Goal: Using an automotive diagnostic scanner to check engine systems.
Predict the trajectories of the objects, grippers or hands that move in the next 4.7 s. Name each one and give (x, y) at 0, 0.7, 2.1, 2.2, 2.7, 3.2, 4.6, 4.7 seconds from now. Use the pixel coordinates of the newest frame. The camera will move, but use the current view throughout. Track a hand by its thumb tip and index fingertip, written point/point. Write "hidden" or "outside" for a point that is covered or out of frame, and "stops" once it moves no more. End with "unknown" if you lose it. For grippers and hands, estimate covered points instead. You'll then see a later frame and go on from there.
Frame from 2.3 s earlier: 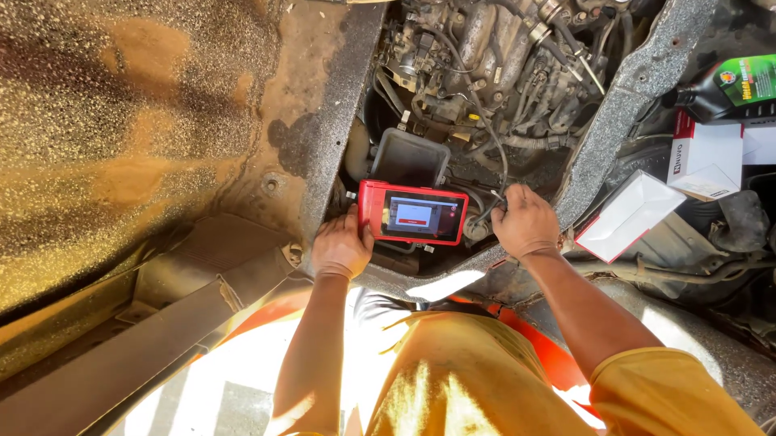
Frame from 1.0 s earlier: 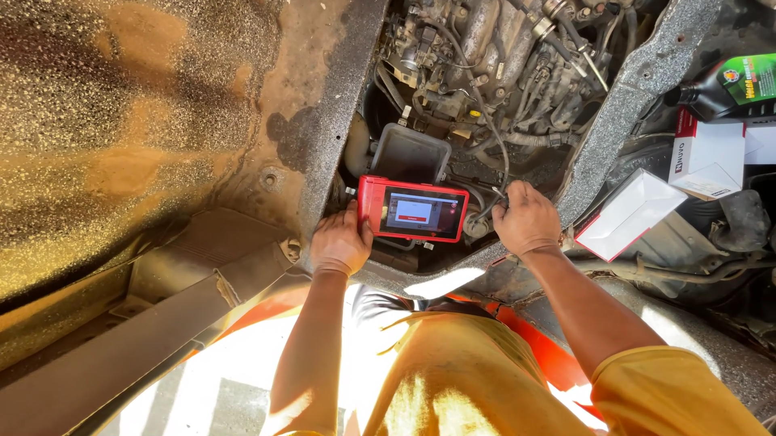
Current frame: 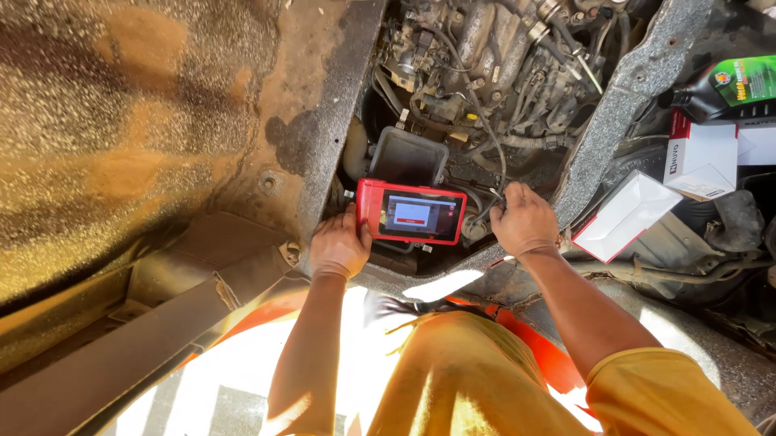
small thin metal tool: (496, 193) (499, 190) hidden hidden (408, 228) stops
right hand: (501, 207)/(509, 198) (503, 205)/(511, 193) (503, 204)/(509, 201) (473, 212)/(477, 214) (411, 233)/(407, 213) (414, 236)/(410, 215) (414, 234)/(410, 205) (414, 235)/(410, 206)

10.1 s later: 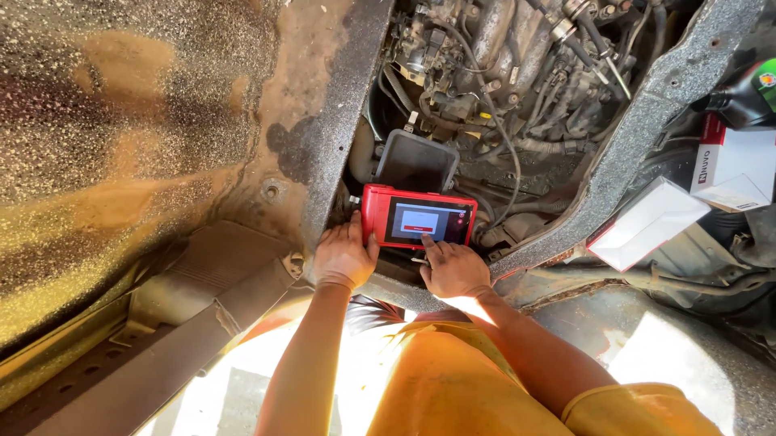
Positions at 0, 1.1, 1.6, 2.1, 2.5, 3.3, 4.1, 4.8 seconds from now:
left hand: (371, 235)/(355, 213) (372, 236)/(356, 214) (371, 235)/(356, 214) (371, 235)/(355, 214) (370, 235)/(355, 214) (384, 253)/(367, 244) outside outside

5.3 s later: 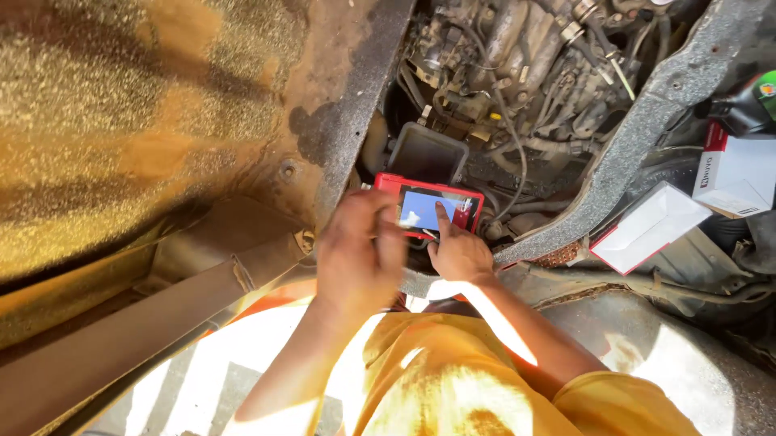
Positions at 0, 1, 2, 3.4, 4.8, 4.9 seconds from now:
left hand: (388, 211)/(396, 202) (373, 219)/(372, 219) (378, 215)/(371, 218) stops
right hand: (435, 246)/(443, 204) (434, 245)/(431, 217) (436, 243)/(432, 216) stops

